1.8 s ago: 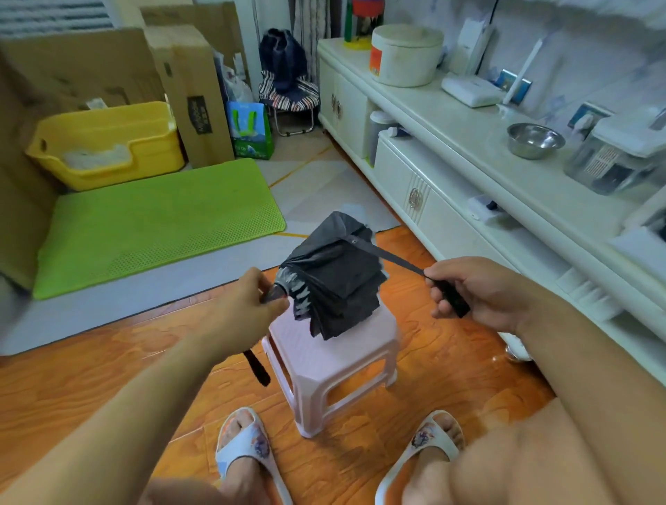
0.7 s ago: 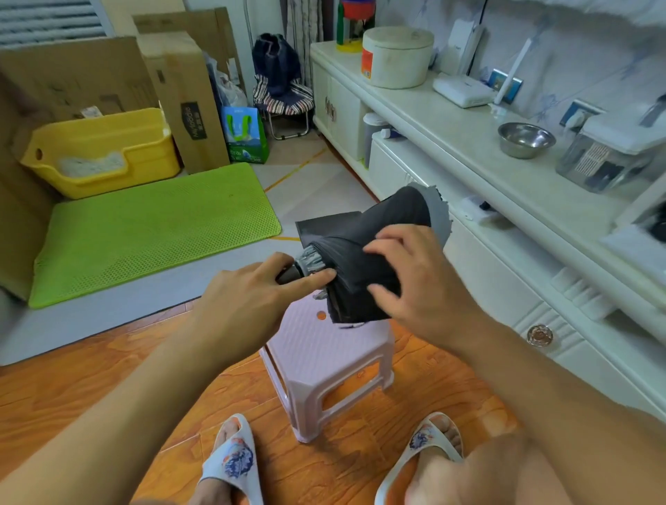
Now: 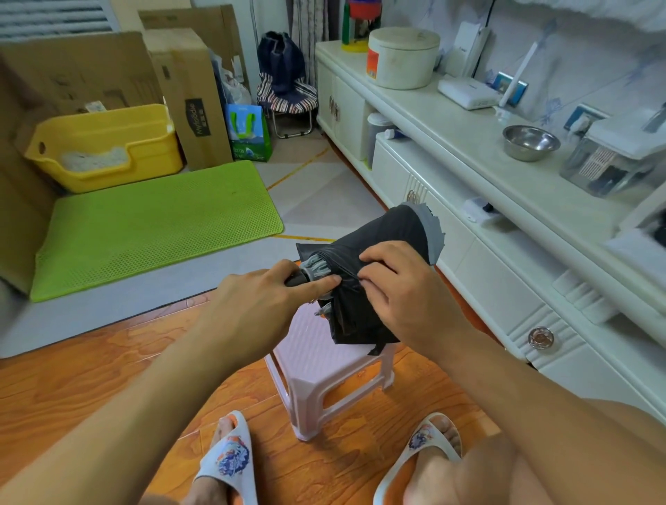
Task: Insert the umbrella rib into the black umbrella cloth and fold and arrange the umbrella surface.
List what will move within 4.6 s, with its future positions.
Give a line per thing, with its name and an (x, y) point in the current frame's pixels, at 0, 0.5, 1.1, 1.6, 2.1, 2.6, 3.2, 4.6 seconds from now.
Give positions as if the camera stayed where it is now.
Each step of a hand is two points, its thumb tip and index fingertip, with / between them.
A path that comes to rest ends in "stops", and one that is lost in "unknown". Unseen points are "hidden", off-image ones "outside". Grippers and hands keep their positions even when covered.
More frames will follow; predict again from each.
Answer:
black folding umbrella: (364, 262) (370, 262) (359, 258) (350, 259) (360, 258) (339, 250) (367, 240) (376, 247)
left hand: (284, 303)/(334, 273) (312, 291)/(339, 254) (292, 279)/(315, 238) (297, 293)/(290, 293) (317, 319)/(326, 326) (291, 302)/(271, 295) (316, 284)/(333, 306) (336, 301)/(306, 233)
right hand: (368, 278)/(362, 269) (369, 289)/(362, 286) (389, 266)/(386, 288) (428, 267)/(426, 287) (427, 268)/(424, 287) (435, 257)/(435, 275) (433, 251)/(430, 269) (410, 251)/(395, 251)

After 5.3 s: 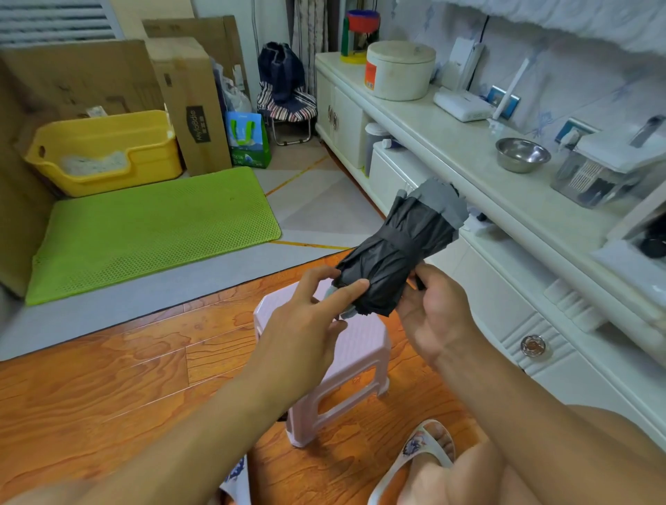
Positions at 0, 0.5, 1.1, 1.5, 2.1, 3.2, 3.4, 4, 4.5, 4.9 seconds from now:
black folding umbrella: (387, 258) (381, 256) (374, 258) (367, 282) (367, 283) (365, 275) (368, 278) (375, 281) (371, 282) (371, 286)
left hand: (337, 324)/(362, 282) (330, 329)/(371, 297) (327, 312)/(356, 269) (304, 329)/(347, 293) (289, 335)/(343, 300) (324, 324)/(345, 277) (347, 344)/(344, 286) (353, 336)/(348, 301) (363, 331)/(349, 265) (361, 329)/(350, 269)
right hand: (406, 262)/(389, 257) (407, 262)/(399, 263) (399, 262)/(388, 265) (418, 220)/(426, 231) (402, 239)/(412, 238) (411, 262)/(403, 255) (410, 258)/(408, 251) (410, 257)/(414, 254) (395, 261)/(400, 261) (398, 264)/(402, 262)

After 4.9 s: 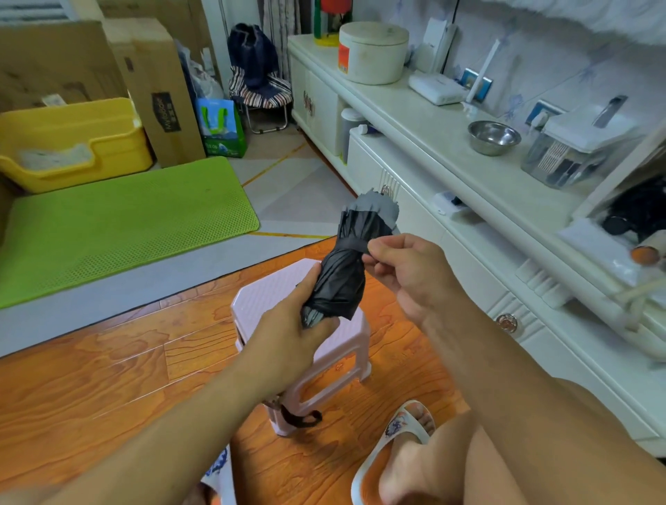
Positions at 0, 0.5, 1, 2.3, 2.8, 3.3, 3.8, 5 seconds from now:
black folding umbrella: (341, 273) (341, 271) (342, 268) (300, 324) (319, 327) (334, 342) (316, 339) (334, 338)
left hand: (332, 316)/(320, 257) (335, 313)/(320, 254) (339, 315)/(327, 254) (320, 345)/(315, 337) (316, 352)/(309, 321) (295, 327)/(311, 315) (299, 342)/(299, 325) (317, 346)/(325, 323)
right hand: (368, 249)/(371, 247) (362, 253)/(363, 251) (366, 252)/(368, 249) (333, 324)/(321, 237) (372, 332)/(368, 303) (339, 379)/(354, 367) (371, 352)/(363, 326) (393, 338)/(377, 322)

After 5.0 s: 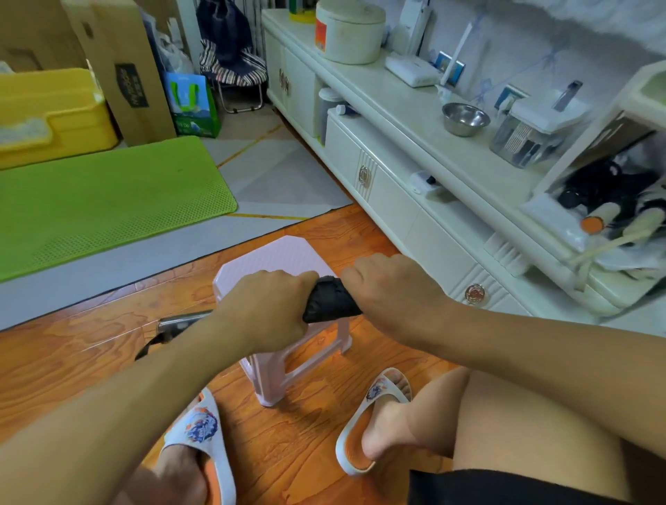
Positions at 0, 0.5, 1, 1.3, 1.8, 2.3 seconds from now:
black folding umbrella: (321, 300) (335, 294) (385, 295) (550, 274) (662, 176) (633, 174)
left hand: (305, 307)/(312, 287) (285, 311)/(270, 294) (358, 366)/(345, 381) (515, 359)/(498, 357) (615, 220)/(587, 229) (601, 202)/(583, 184)
right hand: (375, 299)/(361, 283) (415, 312)/(407, 287) (437, 315)/(442, 303) (523, 274)/(506, 278) outside/(665, 228) (658, 223)/(650, 216)

